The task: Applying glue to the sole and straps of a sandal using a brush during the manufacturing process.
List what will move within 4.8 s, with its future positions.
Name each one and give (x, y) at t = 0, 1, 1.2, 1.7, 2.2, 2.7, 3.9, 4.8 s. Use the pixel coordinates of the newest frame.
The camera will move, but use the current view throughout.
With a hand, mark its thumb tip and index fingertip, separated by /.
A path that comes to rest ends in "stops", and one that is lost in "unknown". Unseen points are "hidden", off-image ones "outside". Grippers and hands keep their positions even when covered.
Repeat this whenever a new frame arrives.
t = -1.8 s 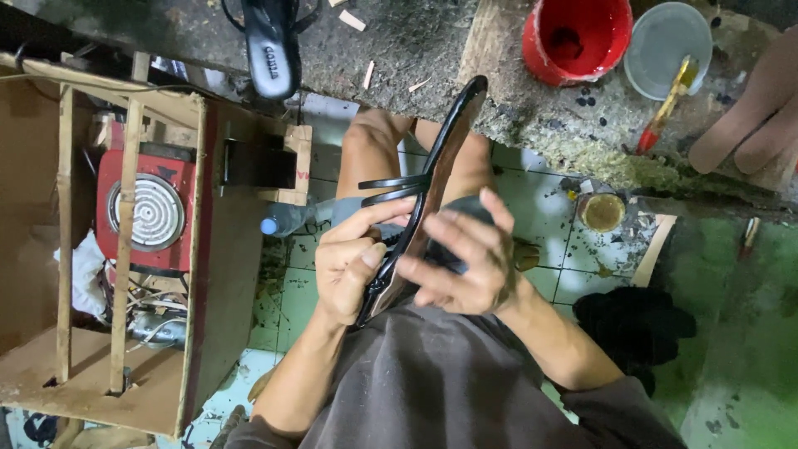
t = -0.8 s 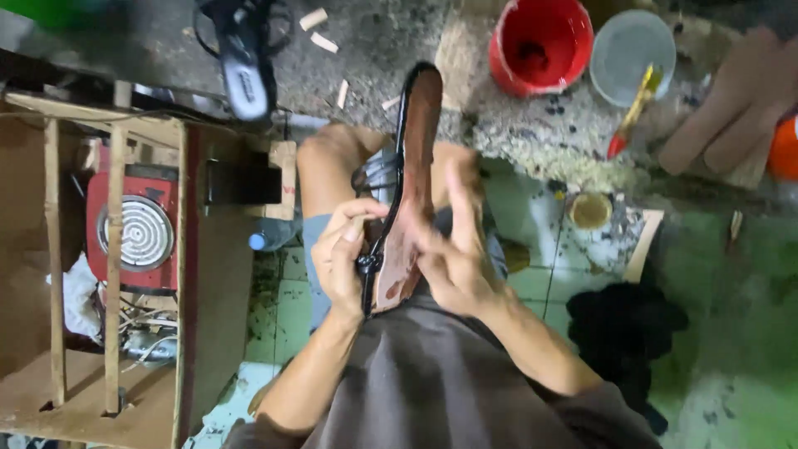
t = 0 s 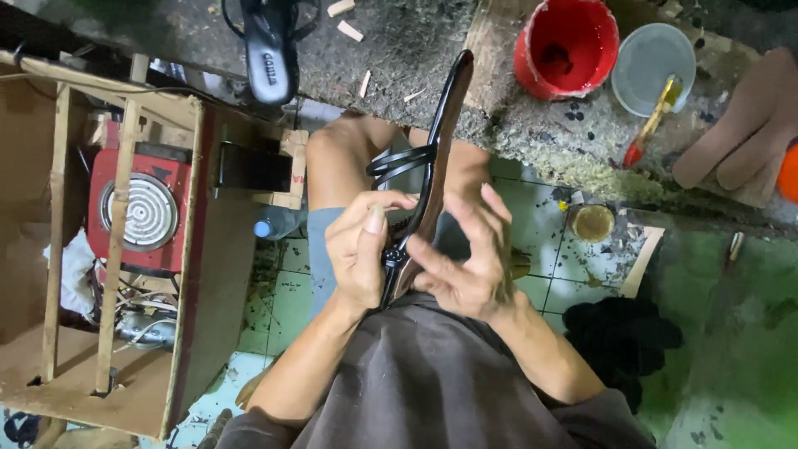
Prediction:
black strappy sandal with glue-coated reddish-brown sole: (429, 182) (411, 170) (411, 178) (413, 196) (411, 183) (409, 186) (413, 197) (422, 205)
left hand: (375, 210)/(417, 223) (380, 213)/(387, 248) (371, 211)/(405, 233) (344, 197)/(388, 199) (380, 205)/(369, 203) (381, 208)/(368, 212) (378, 227)/(381, 248) (385, 232)/(381, 249)
right hand: (415, 289)/(404, 247) (429, 265)/(407, 242) (449, 261)/(415, 244) (417, 227)/(418, 181) (612, 63)/(617, 15) (410, 284)/(392, 243) (403, 297)/(391, 256) (447, 286)/(408, 243)

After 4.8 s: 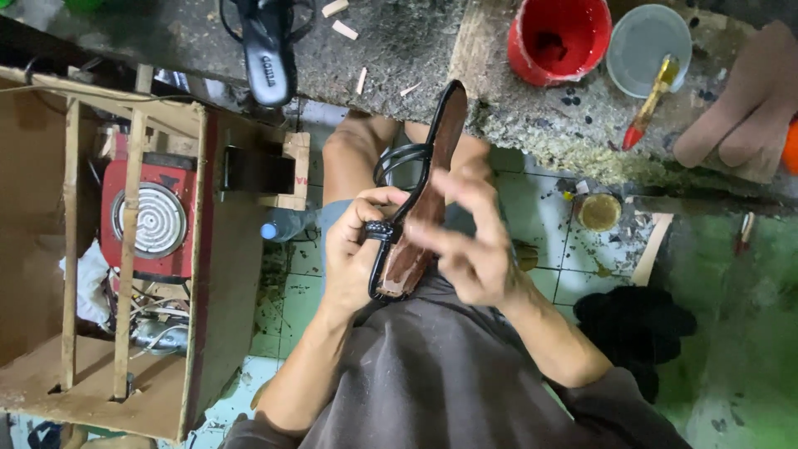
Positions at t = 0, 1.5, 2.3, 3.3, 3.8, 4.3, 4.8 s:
black strappy sandal with glue-coated reddish-brown sole: (420, 193) (402, 191) (375, 219) (417, 238) (417, 247) (424, 252) (398, 227)
left hand: (385, 223)/(381, 238) (375, 211)/(371, 219) (346, 229)/(349, 221) (381, 233)/(400, 218) (396, 224)/(405, 222) (407, 223)/(417, 224) (360, 201)/(367, 177)
right hand: (446, 269)/(407, 229) (409, 268)/(388, 228) (507, 148)/(476, 139) (410, 324)/(384, 280) (426, 312)/(397, 272) (412, 301)/(389, 257) (553, 20)/outside

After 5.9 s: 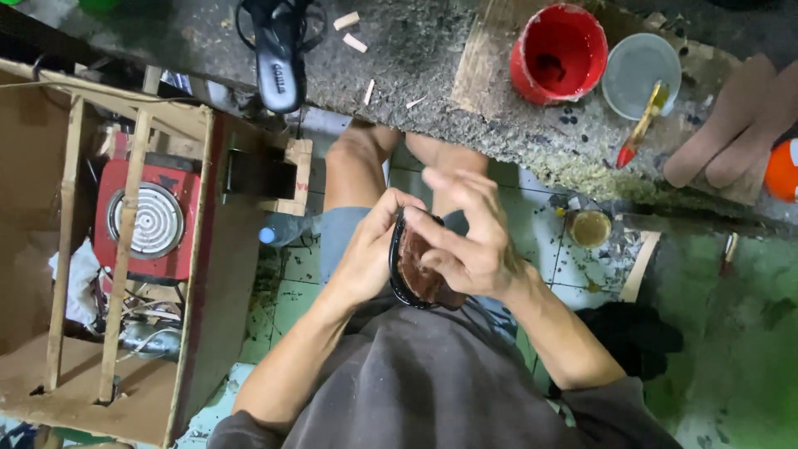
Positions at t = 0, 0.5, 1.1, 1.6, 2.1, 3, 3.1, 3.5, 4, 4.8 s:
black strappy sandal with glue-coated reddish-brown sole: (421, 264) (431, 268) (435, 267) (439, 274) (441, 280) (434, 266) (432, 269) (426, 256) (391, 190) (368, 190)
left hand: (413, 218)/(426, 211) (420, 213)/(426, 214) (422, 207)/(422, 210) (423, 201)/(423, 199) (420, 197)/(418, 189) (406, 185)/(399, 165) (406, 186)/(399, 165) (400, 186)/(389, 159) (370, 212)/(351, 210) (319, 207)/(330, 200)
right hand: (422, 266)/(401, 216) (431, 265)/(400, 217) (431, 271)/(401, 232) (426, 260)/(393, 221) (423, 269)/(387, 233) (436, 283)/(397, 261) (430, 247)/(391, 227) (413, 250)/(395, 202) (432, 234)/(409, 195) (496, 203)/(540, 166)

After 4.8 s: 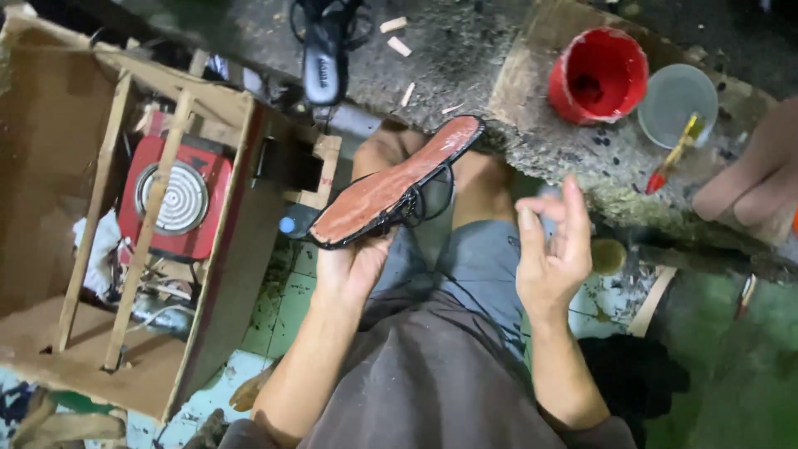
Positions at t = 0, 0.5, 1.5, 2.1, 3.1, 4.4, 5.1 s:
black strappy sandal with glue-coated reddish-brown sole: (397, 187) (404, 194) (305, 265) hidden hidden hidden hidden
black strappy sandal with pale pink sole: (327, 40) (327, 40) (327, 40) (327, 40) (327, 40) outside (418, 210)
left hand: (348, 198)/(359, 192) (346, 200)/(358, 203) (219, 239)/(250, 209) (393, 254)/(404, 252) (381, 244)/(391, 248) (362, 0)/outside (396, 150)/(439, 135)
right hand: (525, 211)/(575, 179) (530, 236)/(588, 186) (438, 307)/(441, 309) unknown

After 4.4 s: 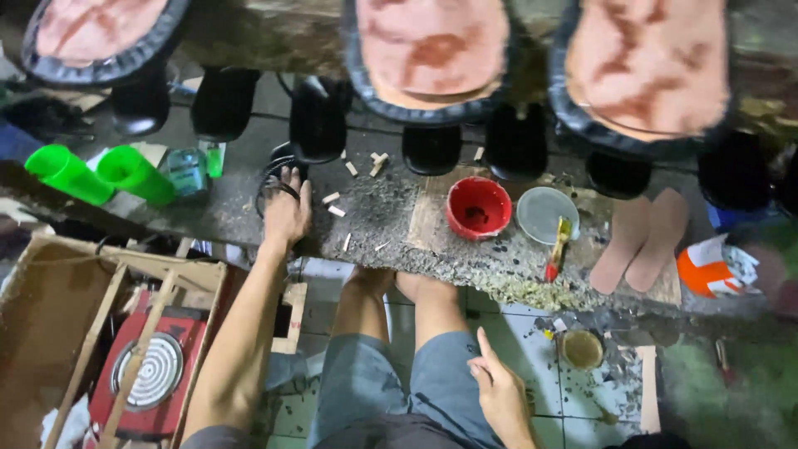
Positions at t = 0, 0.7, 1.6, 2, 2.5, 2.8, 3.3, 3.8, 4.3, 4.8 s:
black strappy sandal with pale pink sole: (282, 185) (368, 330) (365, 375) (364, 381) (360, 384) (355, 377) (341, 368) (358, 367) (359, 376) (360, 375)
left hand: (307, 187)/(294, 169) (341, 285)/(375, 266) (340, 368)/(366, 333) (344, 375)/(375, 339) (349, 382)/(377, 336) (350, 381)/(372, 337) (308, 333)/(354, 306) (333, 335)/(375, 311) (335, 344)/(375, 322) (339, 343)/(380, 321)
right hand: (478, 368)/(482, 329) (467, 196)/(499, 176) (404, 348)/(396, 312) (414, 337)/(409, 297) (403, 355)/(396, 322) (404, 357)/(386, 332) (470, 202)/(501, 179) (397, 344)/(382, 301) (392, 352)/(382, 317) (381, 359)/(377, 320)

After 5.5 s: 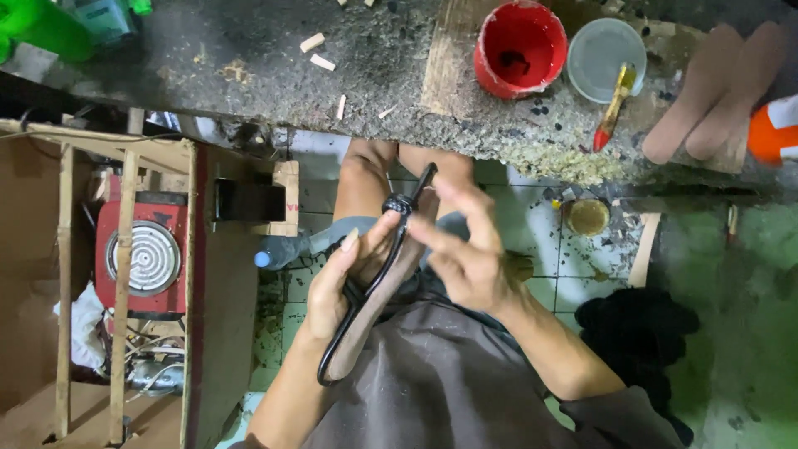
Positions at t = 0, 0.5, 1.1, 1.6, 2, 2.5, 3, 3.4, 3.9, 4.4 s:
black strappy sandal with pale pink sole: (378, 277) (379, 276) (366, 248) (386, 232) (383, 236) (389, 219) (394, 215) (397, 219) (401, 228) (384, 220)
left hand: (349, 239)/(392, 213) (356, 231)/(404, 209) (306, 209)/(375, 182) (339, 201)/(389, 172) (342, 208)/(390, 181) (339, 205)/(391, 169) (350, 214)/(399, 173) (358, 211)/(407, 172) (357, 210)/(407, 179) (342, 214)/(386, 176)
right hand: (434, 250)/(411, 223) (415, 276)/(400, 247) (525, 41)/outside (422, 244)/(391, 192) (402, 276)/(382, 238) (401, 282)/(384, 252) (409, 293)/(390, 261) (413, 291)/(390, 254) (429, 246)/(411, 207) (490, 173)/(501, 128)

